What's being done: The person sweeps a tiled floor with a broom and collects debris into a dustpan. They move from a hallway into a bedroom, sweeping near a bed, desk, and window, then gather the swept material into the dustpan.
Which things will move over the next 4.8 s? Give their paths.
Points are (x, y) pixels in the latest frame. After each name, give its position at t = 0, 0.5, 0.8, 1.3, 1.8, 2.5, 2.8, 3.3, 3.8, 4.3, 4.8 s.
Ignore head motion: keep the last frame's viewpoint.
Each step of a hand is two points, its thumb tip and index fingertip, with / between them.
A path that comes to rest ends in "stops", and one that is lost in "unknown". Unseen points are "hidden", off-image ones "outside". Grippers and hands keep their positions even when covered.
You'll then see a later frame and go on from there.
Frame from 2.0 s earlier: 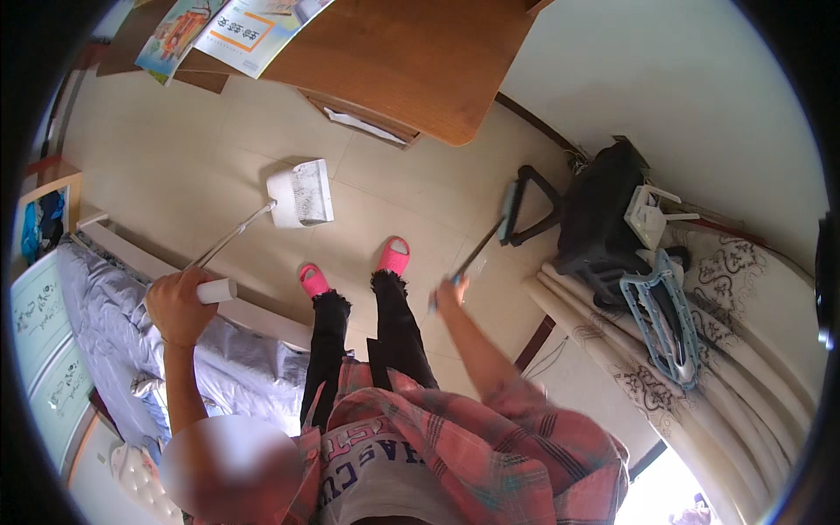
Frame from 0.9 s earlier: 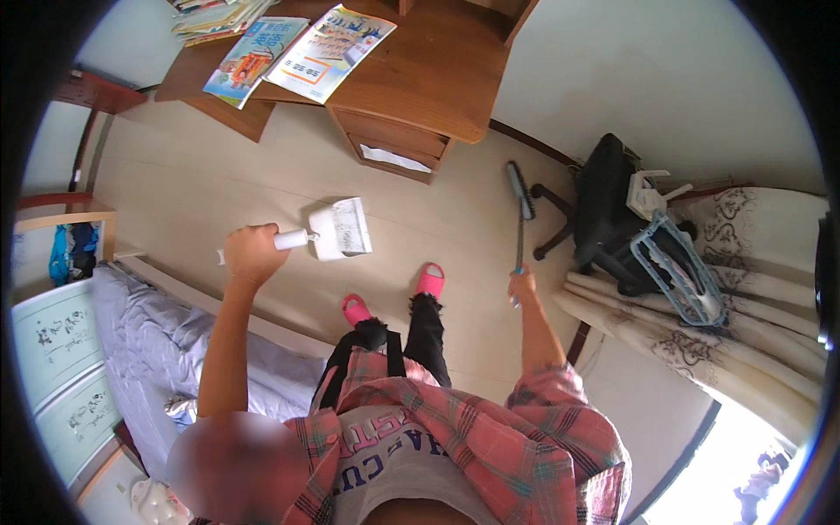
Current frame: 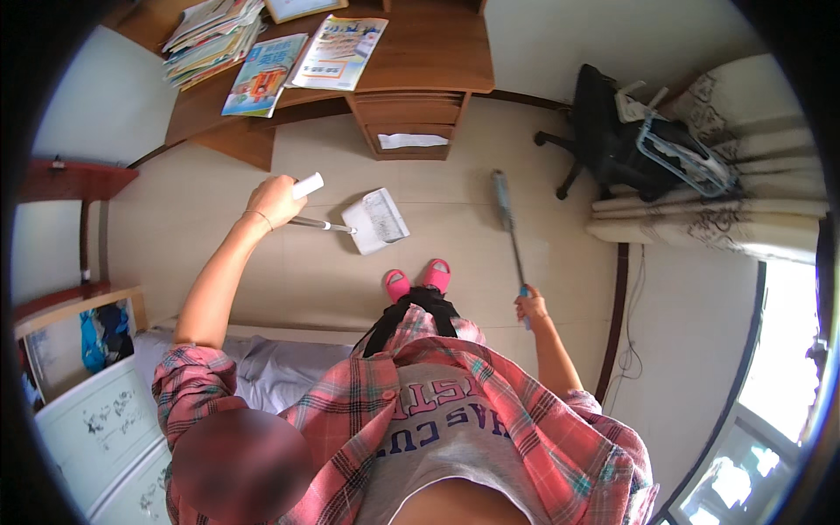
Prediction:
blue broom with metal handle: (504, 205) (414, 222) (407, 191) (494, 215) (306, 207) (349, 203) (278, 168) (334, 146) (297, 183) (284, 146) (253, 199)
white long-handled dustpan: (373, 222) (372, 210) (355, 211) (280, 207) (248, 216) (216, 217) (211, 210) (225, 196) (205, 200) (202, 209) (182, 218)
left hand: (301, 199)/(298, 197) (287, 210)/(286, 212) (259, 207)/(258, 209) (199, 227)/(198, 226) (196, 212)/(196, 213) (152, 210)/(148, 214) (149, 211)/(143, 218) (145, 215)/(141, 219) (147, 219)/(144, 221) (136, 235)/(134, 240) (139, 239)/(138, 239)
right hand: (515, 300)/(523, 283) (428, 319)/(442, 299) (468, 308)/(470, 284) (448, 255)/(452, 257) (353, 327)/(359, 303) (294, 278)/(310, 271) (281, 279)/(291, 267) (337, 188)/(344, 186) (305, 308)/(317, 299) (284, 189)/(291, 175) (290, 311)/(298, 288)

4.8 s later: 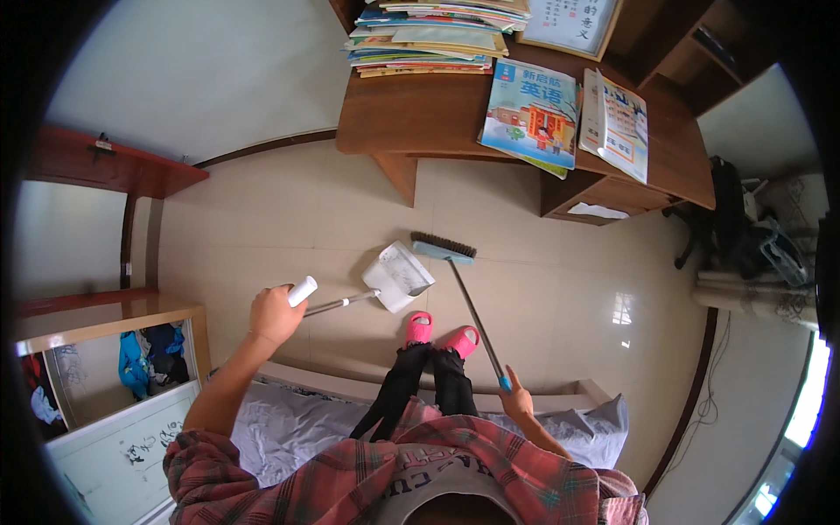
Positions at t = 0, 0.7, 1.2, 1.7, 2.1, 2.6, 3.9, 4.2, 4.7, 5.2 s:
blue broom with metal handle: (445, 252) (490, 271) (413, 253) (385, 271) (409, 291) (562, 371) (477, 381) (474, 390) (429, 341) (426, 355)
white long-handled dustpan: (396, 278) (323, 260) (298, 265) (306, 274) (315, 283) (341, 281) (355, 272) (354, 265) (343, 285) (267, 289)
left hand: (300, 298)/(294, 296) (275, 255)/(270, 252) (244, 246)/(242, 246) (233, 251)/(227, 252) (216, 249)/(209, 247) (214, 249)/(208, 245) (201, 215)/(192, 225) (160, 207)/(151, 217) (209, 225)/(200, 228) (196, 240)/(189, 238)
right hand: (501, 391)/(511, 366) (428, 364)/(453, 350) (392, 381)/(408, 362) (349, 376)/(365, 358) (384, 423)/(395, 411) (495, 410)/(495, 411) (446, 358)/(438, 360) (457, 372)/(453, 370) (288, 344)/(287, 347) (351, 394)/(334, 397)

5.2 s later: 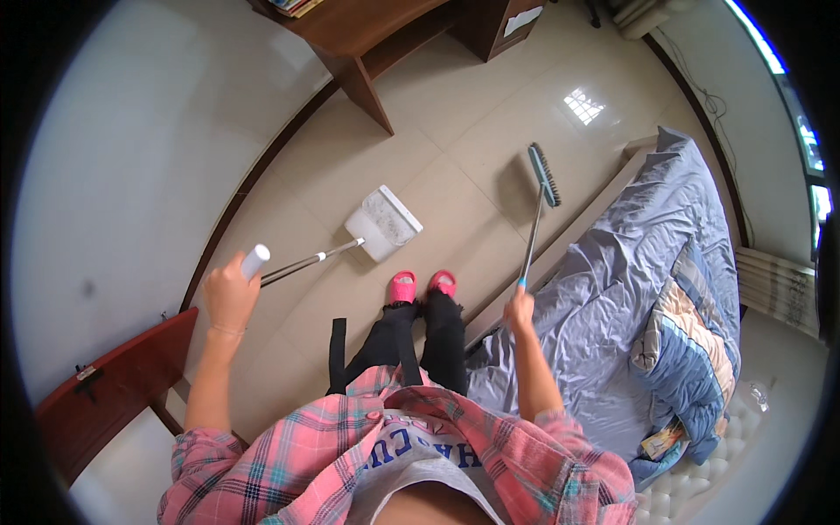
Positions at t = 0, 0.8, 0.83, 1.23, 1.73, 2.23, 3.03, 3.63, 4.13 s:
blue broom with metal handle: (542, 180) (435, 176) (435, 171) (386, 210) (278, 198) (337, 188) (310, 253) (295, 150) (246, 155)
white long-handled dustpan: (382, 224) (335, 268) (328, 272) (247, 319) (211, 319) (217, 303) (192, 330) (187, 296) (180, 292)
left hand: (251, 265)/(241, 270) (254, 299)/(245, 304) (247, 305)/(239, 310) (199, 339)/(194, 341) (181, 361)/(178, 365) (183, 360)/(180, 365) (177, 342)/(173, 344) (162, 354)/(159, 358) (155, 359)/(153, 361)
right hand: (521, 282)/(510, 303) (482, 301)/(484, 328) (477, 283)/(478, 310) (390, 322)/(396, 332) (364, 287)/(384, 298) (374, 295)/(387, 311) (344, 342)/(347, 359) (314, 200)/(314, 202) (283, 186)/(285, 184)

